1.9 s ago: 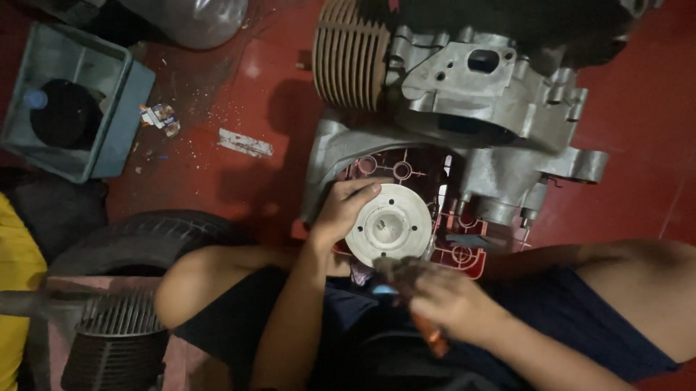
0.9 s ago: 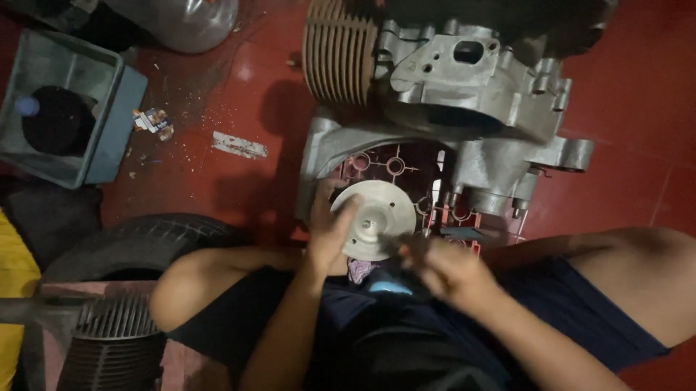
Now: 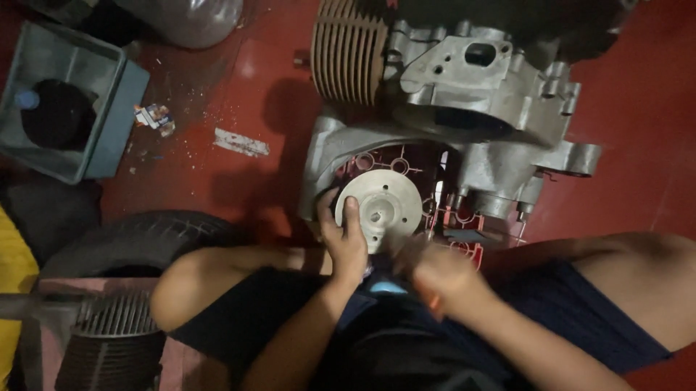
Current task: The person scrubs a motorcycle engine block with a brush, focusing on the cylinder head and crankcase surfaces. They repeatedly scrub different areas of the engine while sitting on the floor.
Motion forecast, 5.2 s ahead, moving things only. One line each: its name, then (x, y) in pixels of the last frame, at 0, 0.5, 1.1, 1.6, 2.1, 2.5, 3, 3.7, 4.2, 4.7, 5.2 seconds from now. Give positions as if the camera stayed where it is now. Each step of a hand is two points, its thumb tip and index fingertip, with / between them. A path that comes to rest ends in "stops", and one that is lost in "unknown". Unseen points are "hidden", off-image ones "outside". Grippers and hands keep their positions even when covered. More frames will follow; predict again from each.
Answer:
orange-handled brush: (416, 277) (420, 280) (485, 251) (463, 254) (454, 235) (439, 228) (452, 234) (444, 236) (512, 249) (661, 79) (656, 94)
clear-handled screwdriver: (431, 223) (431, 223) (431, 223) (428, 242) (430, 244) (427, 231) (425, 229) stops
left hand: (348, 201)/(339, 191) (352, 199)/(337, 190) (387, 216)/(366, 199) (432, 268)/(417, 266) (423, 260)/(415, 271) (426, 251)/(411, 267) (462, 273)/(449, 269) (431, 257)/(416, 262) (442, 227)/(425, 206) (473, 135)/(471, 63) (507, 132)/(484, 60)
right hand: (424, 289)/(428, 291) (410, 286)/(411, 279) (466, 255)/(473, 258) (446, 252)/(455, 269) (439, 232)/(454, 242) (444, 244)/(465, 216) (448, 262)/(448, 250) (440, 244)/(460, 224) (512, 261)/(510, 250) (623, 81)/(641, 79) (618, 76)/(637, 82)

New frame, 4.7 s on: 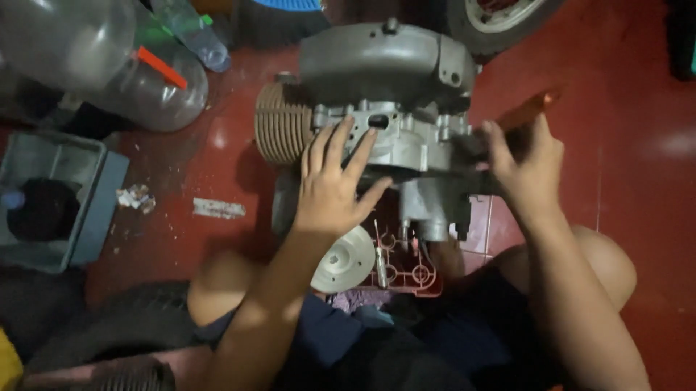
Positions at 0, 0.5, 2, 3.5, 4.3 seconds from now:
orange-handled brush: (509, 122) (510, 132) (451, 233) (469, 227) (489, 219)
left hand: (389, 180)/(373, 130) (411, 176)/(378, 128) (414, 187)/(436, 167) (415, 183)/(435, 163) (376, 186)/(388, 158)
right hand: (485, 126)/(498, 123) (482, 123)/(495, 126) (457, 220)/(447, 235) (421, 250)/(418, 241) (480, 201)/(479, 183)

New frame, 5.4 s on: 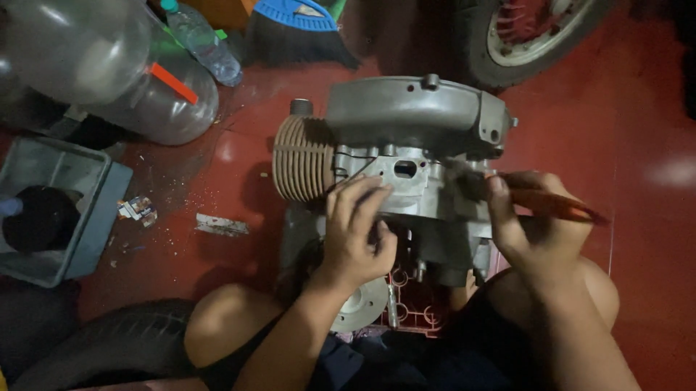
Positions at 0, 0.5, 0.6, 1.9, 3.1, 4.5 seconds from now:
orange-handled brush: (522, 195) (399, 198) (397, 188) (446, 200) (522, 198) (553, 202)
left hand: (382, 223)/(386, 187) (353, 209)/(344, 166) (351, 210)/(343, 167) (378, 216)/(378, 185) (390, 216)/(390, 187) (407, 213)/(415, 186)
right hand: (494, 185)/(502, 182) (399, 204)/(401, 188) (393, 189)/(397, 185) (447, 205)/(454, 213) (510, 202)/(513, 199) (521, 193)/(534, 198)

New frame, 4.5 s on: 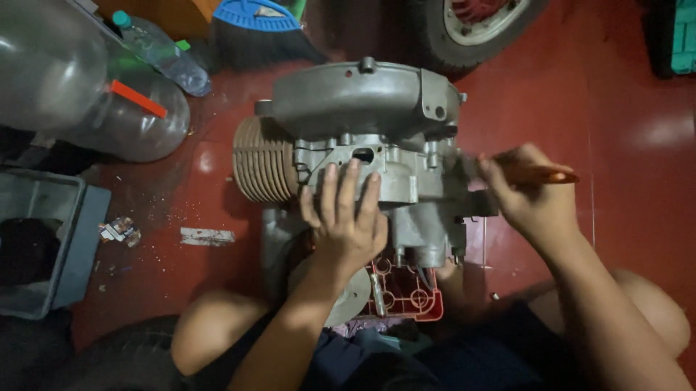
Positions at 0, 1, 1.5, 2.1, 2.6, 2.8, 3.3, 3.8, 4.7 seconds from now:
orange-handled brush: (511, 173) (516, 162) (509, 183) (505, 200) (485, 212) (490, 194) (502, 190) (500, 198) (508, 181)
left hand: (373, 201)/(373, 172) (393, 207)/(419, 182) (404, 205)/(420, 181) (404, 205)/(417, 182) (399, 207)/(420, 183) (399, 207)/(419, 183) (406, 206)/(417, 182) (400, 205)/(417, 183) (394, 205)/(412, 182)
right hand: (479, 167)/(494, 171) (491, 154)/(500, 161) (485, 173)/(497, 178) (486, 175)/(495, 171) (448, 203)/(453, 196) (455, 181)/(464, 174) (468, 179)/(478, 190) (461, 192)/(476, 196) (469, 217)/(474, 212)

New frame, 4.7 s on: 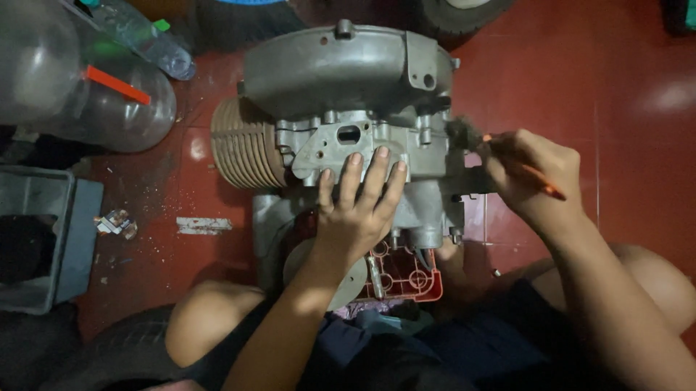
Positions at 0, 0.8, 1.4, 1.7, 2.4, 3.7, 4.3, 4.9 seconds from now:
orange-handled brush: (508, 159) (441, 241) (444, 242) (439, 261) (463, 242) (480, 213) (419, 236) (383, 255)
left hand: (387, 187)/(404, 163) (390, 190)/(410, 166) (392, 191)/(409, 171) (390, 195)/(408, 174) (405, 217)/(428, 208) (402, 219)/(400, 214) (376, 206)/(381, 208) (362, 190)/(373, 195)
right hand: (466, 198)/(471, 193) (429, 244)/(424, 229) (445, 244)/(433, 227) (436, 260)/(420, 244) (449, 252)/(446, 231) (473, 213)/(471, 203) (416, 244)/(406, 224) (382, 260)/(371, 244)

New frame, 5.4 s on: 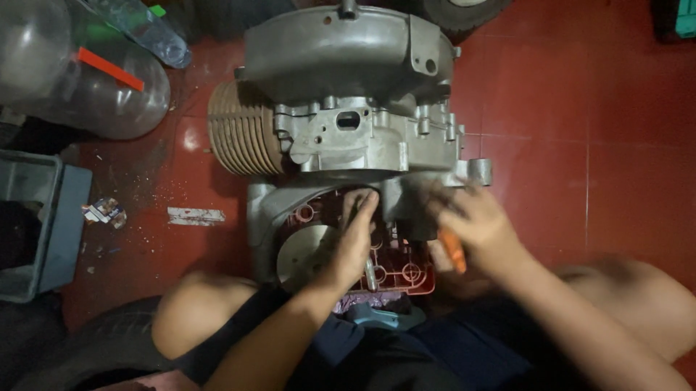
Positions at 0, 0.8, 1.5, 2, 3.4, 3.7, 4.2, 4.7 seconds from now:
orange-handled brush: (446, 230) (419, 270) (412, 279) (428, 269) (438, 260) (453, 224) (432, 252) (466, 227)
left hand: (378, 190)/(376, 189) (387, 199)/(395, 205) (378, 209)/(402, 219) (383, 198)/(402, 225) (419, 205)/(414, 209) (396, 217)/(390, 187) (400, 227)/(406, 200) (419, 236)/(428, 204)
right hand: (429, 225)/(427, 206) (405, 277)/(401, 257) (410, 271)/(409, 268) (422, 255)/(417, 244) (414, 250)/(426, 250) (443, 229)/(437, 200) (428, 259)/(429, 234) (436, 231)/(443, 213)

